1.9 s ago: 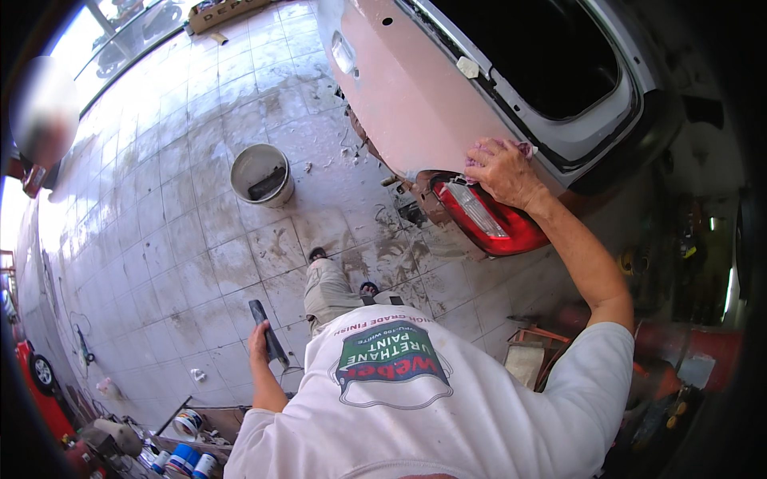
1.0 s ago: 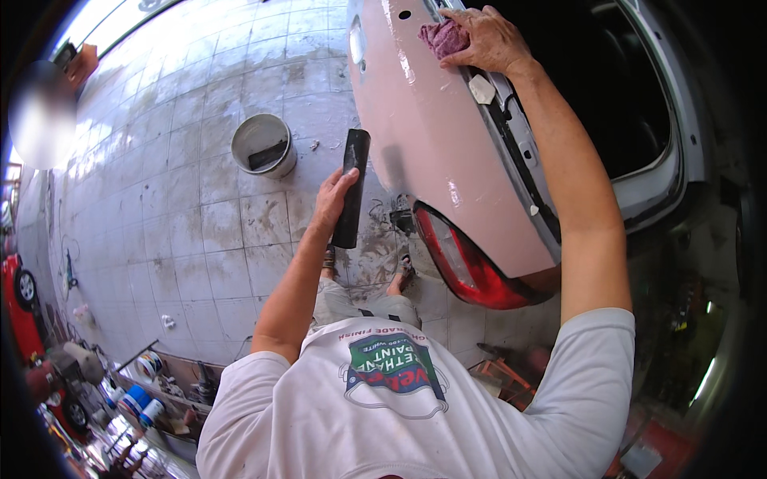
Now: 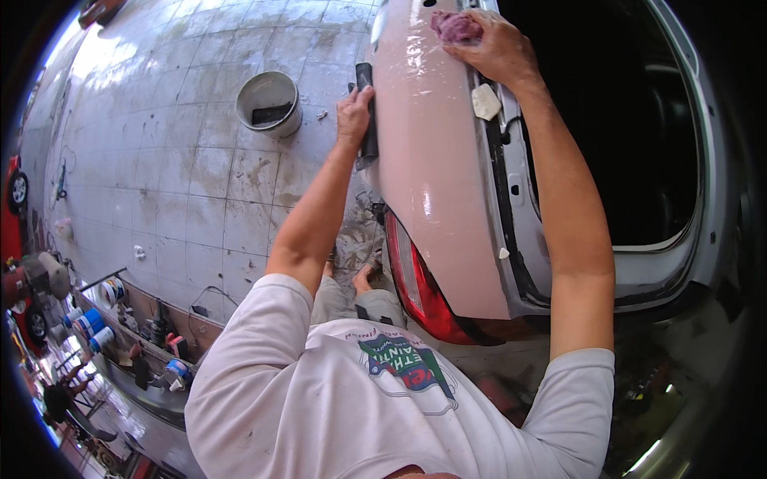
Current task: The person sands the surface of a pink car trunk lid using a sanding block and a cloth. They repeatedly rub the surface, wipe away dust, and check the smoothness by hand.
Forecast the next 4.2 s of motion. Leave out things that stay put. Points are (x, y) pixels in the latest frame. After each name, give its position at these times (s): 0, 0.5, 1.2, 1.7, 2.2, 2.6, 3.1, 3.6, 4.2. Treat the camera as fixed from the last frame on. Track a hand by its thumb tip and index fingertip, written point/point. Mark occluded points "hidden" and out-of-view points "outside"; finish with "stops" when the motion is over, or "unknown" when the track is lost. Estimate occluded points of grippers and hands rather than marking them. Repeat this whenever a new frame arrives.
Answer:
black sanding block: (366, 114) (396, 133) (383, 122) (390, 70) (377, 41) (393, 62) (380, 74) (374, 42) (382, 57)
left hand: (370, 106)/(365, 98) (405, 125)/(390, 104) (392, 112)/(390, 94) (401, 60)/(390, 43) (386, 26)/(381, 25) (404, 53)/(397, 40) (390, 66)/(392, 50) (385, 34)/(385, 26) (384, 43)/(389, 41)
right hand: (441, 46)/(459, 11) (454, 53)/(474, 21) (448, 56)/(470, 20) (446, 56)/(470, 18) (439, 55)/(462, 16) (447, 60)/(471, 22) (445, 57)/(468, 20) (435, 56)/(457, 17) (439, 57)/(463, 19)

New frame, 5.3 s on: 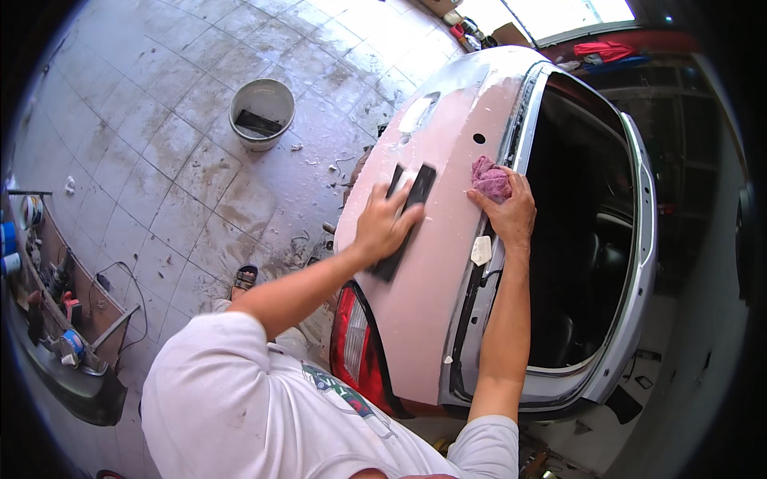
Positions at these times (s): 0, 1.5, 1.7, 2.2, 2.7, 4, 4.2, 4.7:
black sanding block: (401, 222) (401, 210) (390, 132) (399, 118) (410, 120) (404, 230) (384, 178) (361, 188)
pink cloth: (490, 180) (485, 177) (479, 164) (472, 158) (484, 166) (498, 180) (484, 157) (485, 153)
left hand: (421, 199)/(410, 174) (423, 193)/(415, 162) (407, 132)/(408, 126) (410, 115)/(408, 112) (426, 113)/(417, 104) (419, 221)/(416, 186) (405, 176)/(393, 152) (381, 193)/(380, 175)
right hand: (467, 190)/(497, 169) (463, 190)/(494, 167) (459, 179)/(491, 155) (454, 175)/(487, 151) (464, 184)/(495, 160) (475, 186)/(507, 165) (462, 174)/(494, 150) (464, 175)/(498, 150)

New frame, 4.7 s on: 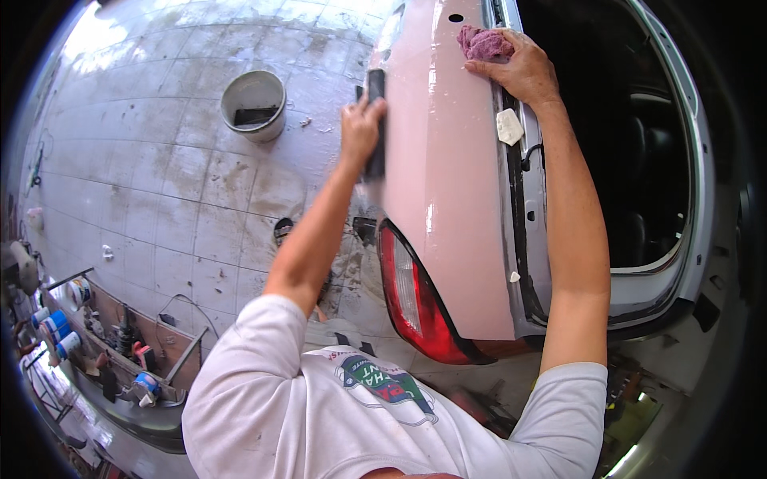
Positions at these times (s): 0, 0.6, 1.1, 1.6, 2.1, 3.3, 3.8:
black sanding block: (373, 125) (406, 200) (396, 183) (399, 59) (405, 37) (429, 77) (421, 51)
pink cloth: (484, 44) (505, 61) (487, 56) (483, 56) (490, 55) (505, 66) (502, 67)
left hand: (395, 123)/(389, 106) (416, 196)/(403, 157) (408, 182)/(401, 145) (407, 58)/(411, 53) (419, 23)/(406, 24) (436, 61)/(416, 47) (439, 17)/(412, 19)
right hand: (470, 72)/(497, 39) (481, 81)/(508, 51) (468, 72)/(495, 45) (469, 79)/(497, 47) (476, 76)/(498, 47) (485, 83)/(507, 55) (482, 84)/(505, 55)

